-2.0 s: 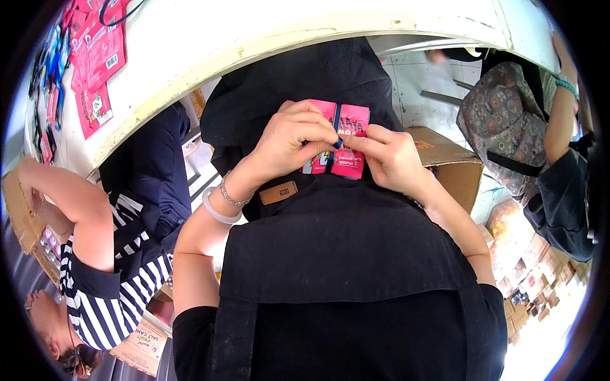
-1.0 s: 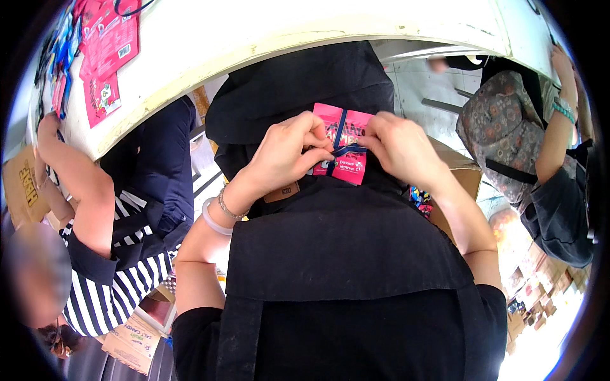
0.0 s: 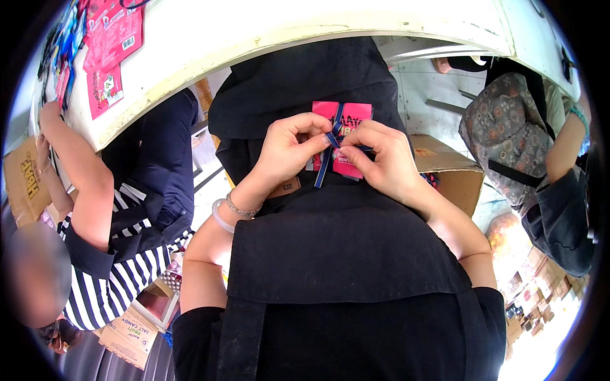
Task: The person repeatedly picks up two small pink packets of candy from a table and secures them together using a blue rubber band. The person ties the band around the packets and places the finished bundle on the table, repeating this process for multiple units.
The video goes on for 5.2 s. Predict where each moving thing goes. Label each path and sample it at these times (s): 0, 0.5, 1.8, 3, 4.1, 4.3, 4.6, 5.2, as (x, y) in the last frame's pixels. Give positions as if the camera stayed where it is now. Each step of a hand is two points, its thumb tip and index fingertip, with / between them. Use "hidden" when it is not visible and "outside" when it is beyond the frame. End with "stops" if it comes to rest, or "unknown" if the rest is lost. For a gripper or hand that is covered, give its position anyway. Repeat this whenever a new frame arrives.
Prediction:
left hand: (327, 140)/(330, 133) (328, 139)/(321, 129) (311, 133)/(309, 134) (319, 137)/(319, 132) unknown
right hand: (348, 150)/(348, 146) (344, 138)/(342, 128) (369, 158)/(368, 148) (361, 157)/(361, 149) (471, 74)/(468, 80) outside unknown

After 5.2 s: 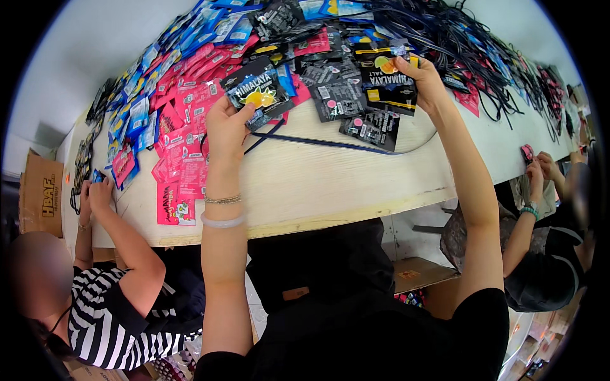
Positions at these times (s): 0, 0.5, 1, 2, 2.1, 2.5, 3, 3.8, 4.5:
black Himalaya lemon candy packet: (257, 92) (278, 106) (290, 107) (408, 157) (426, 162) (454, 151) (396, 169) hidden hidden
black and yellow Himalaya salt candy packet: (388, 78) (349, 94) (365, 97) hidden hidden hidden hidden hidden hidden
blue lemon candy packet: (405, 69) (405, 69) (405, 69) (405, 69) (405, 69) (404, 71) (374, 155) (358, 174) (340, 193)
pink Himalaya Vajomba candy packet: hidden hidden hidden hidden hidden hidden hidden (339, 192) (334, 206)
black candy packet with pink dot: (372, 128) (372, 128) (340, 127) stops
left hand: (253, 105)/(248, 94) (261, 100)/(279, 96) (271, 101)/(293, 97) (376, 135)/(368, 110) (381, 93)/(361, 81) (370, 65)/(371, 55) (219, 109)/(210, 84) (311, 214)/(312, 220) (321, 204)/(300, 168)
right hand: (395, 57)/(388, 59) (354, 111)/(341, 100) (387, 107)/(376, 100) (395, 161)/(397, 145) (415, 164)/(418, 151) (460, 151)/(447, 116) (387, 178)/(386, 137) (353, 153)/(336, 148) (332, 206)/(378, 136)

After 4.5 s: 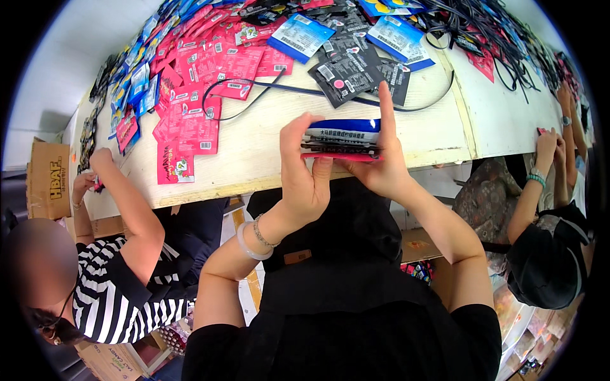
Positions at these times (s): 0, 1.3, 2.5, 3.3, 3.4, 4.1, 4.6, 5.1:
blue lemon candy packet: (343, 130) hidden hidden (453, 232) (463, 247) (500, 239) (426, 200) (426, 203)
pink Himalaya Vajomba candy packet: (340, 157) (353, 194) (346, 224) (488, 199) (500, 223) (540, 214) (455, 165) (462, 166)
dark blue ribbon: (305, 91) (312, 105) (342, 231) (424, 258) (416, 254) (441, 122) (451, 240) (438, 251)
left hand: (326, 154)/(303, 114) (295, 112)/(292, 109) (337, 249)/(340, 237) (352, 246)/(352, 225) (363, 197)/(367, 172) (397, 139)/(396, 128) (398, 225)/(399, 220) (404, 260)/(403, 250)
right hand: (339, 159)/(388, 85) (348, 204)/(343, 175) (345, 232)/(349, 207) (488, 206)/(471, 187) (500, 225)/(481, 196) (543, 233)/(499, 177) (461, 159)/(431, 143) (468, 164)/(439, 145)

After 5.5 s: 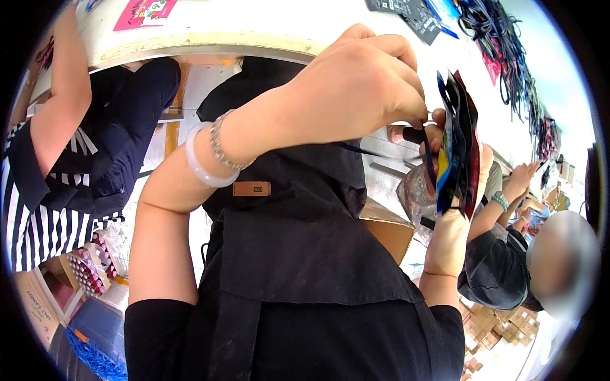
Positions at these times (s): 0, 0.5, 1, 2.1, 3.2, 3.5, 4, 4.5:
blue lemon candy packet: (443, 167) (405, 163) (376, 159) hidden hidden hidden (324, 157) (312, 135)
pink Himalaya Vajomba candy packet: (471, 145) (431, 152) (406, 152) (318, 184) (315, 145) (323, 141) (326, 122) (328, 110)
dark blue ribbon: (430, 162) (390, 162) (364, 150) (325, 179) (317, 146) (323, 141) (330, 124) (328, 111)
left hand: (404, 122)/(411, 116) (382, 105)/(405, 99) (357, 131)/(356, 115) (313, 204)/(314, 185) (309, 150)/(303, 142) (313, 145)/(296, 136) (302, 144)/(298, 130) (309, 137)/(305, 116)
right hand: (481, 132)/(441, 109) (439, 146)/(397, 118) (419, 148)/(395, 119) (322, 205)/(324, 193) (346, 151)/(320, 151) (328, 152)/(322, 149) (341, 118)/(331, 128) (343, 109)/(336, 124)

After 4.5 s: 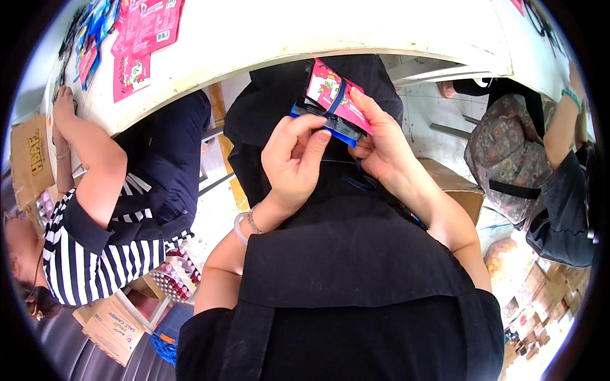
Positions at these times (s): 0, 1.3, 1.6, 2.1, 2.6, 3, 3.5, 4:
pink Himalaya Vajomba candy packet: (338, 97) (342, 154) (342, 153) (354, 161) (345, 160) stops
dark blue ribbon: (338, 98) (344, 154) (342, 153) (356, 160) (344, 160) (342, 166) (352, 164) (353, 163)
left hand: (324, 133)/(312, 114) (324, 155)/(323, 151) (324, 135)/(319, 140) (321, 149)/(312, 148) (317, 130)/(306, 156) (327, 138)/(329, 137) (319, 159)/(315, 146) (319, 169)/(306, 165)
right hand: (356, 90)/(355, 108) (352, 172)/(360, 160) (353, 173)/(371, 158) (364, 149)/(368, 151) (369, 134)/(365, 143) (353, 135)/(358, 156) (359, 135)/(362, 151) (359, 166)/(357, 164)

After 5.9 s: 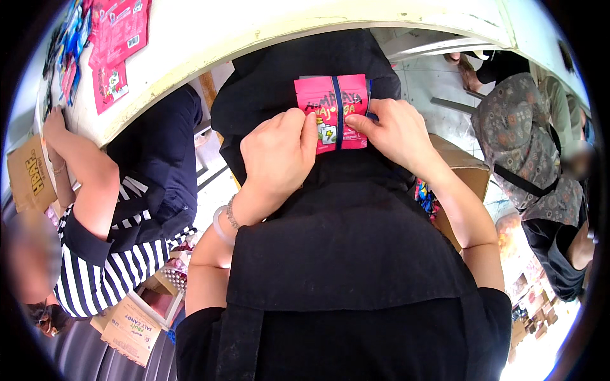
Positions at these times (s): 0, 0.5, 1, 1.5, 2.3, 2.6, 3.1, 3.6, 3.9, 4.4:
pink Himalaya Vajomba candy packet: (333, 113) (335, 105) (343, 134) (348, 144) (347, 134) (340, 130) (339, 118) (334, 121) (338, 138) (337, 120)
dark blue ribbon: (339, 113) (335, 105) (340, 128) (351, 142) (350, 134) (346, 134) (344, 119) (336, 127) (343, 138) (359, 134)
left hand: (313, 120)/(299, 131) (328, 98)/(326, 99) (351, 157)/(348, 104) (352, 180)/(346, 126) (343, 163)/(335, 98) (335, 131)/(360, 118) (394, 155)/(406, 145) (398, 171)/(415, 167) (330, 136)/(334, 120) (355, 131)/(355, 122)
right hand: (346, 119)/(374, 127) (360, 107)/(375, 109) (360, 139)/(374, 133) (363, 156)/(377, 144) (358, 143)/(379, 137) (358, 136)/(379, 135) (356, 148)/(364, 141) (353, 143)/(350, 136) (349, 135)/(341, 124) (374, 115)/(363, 99)

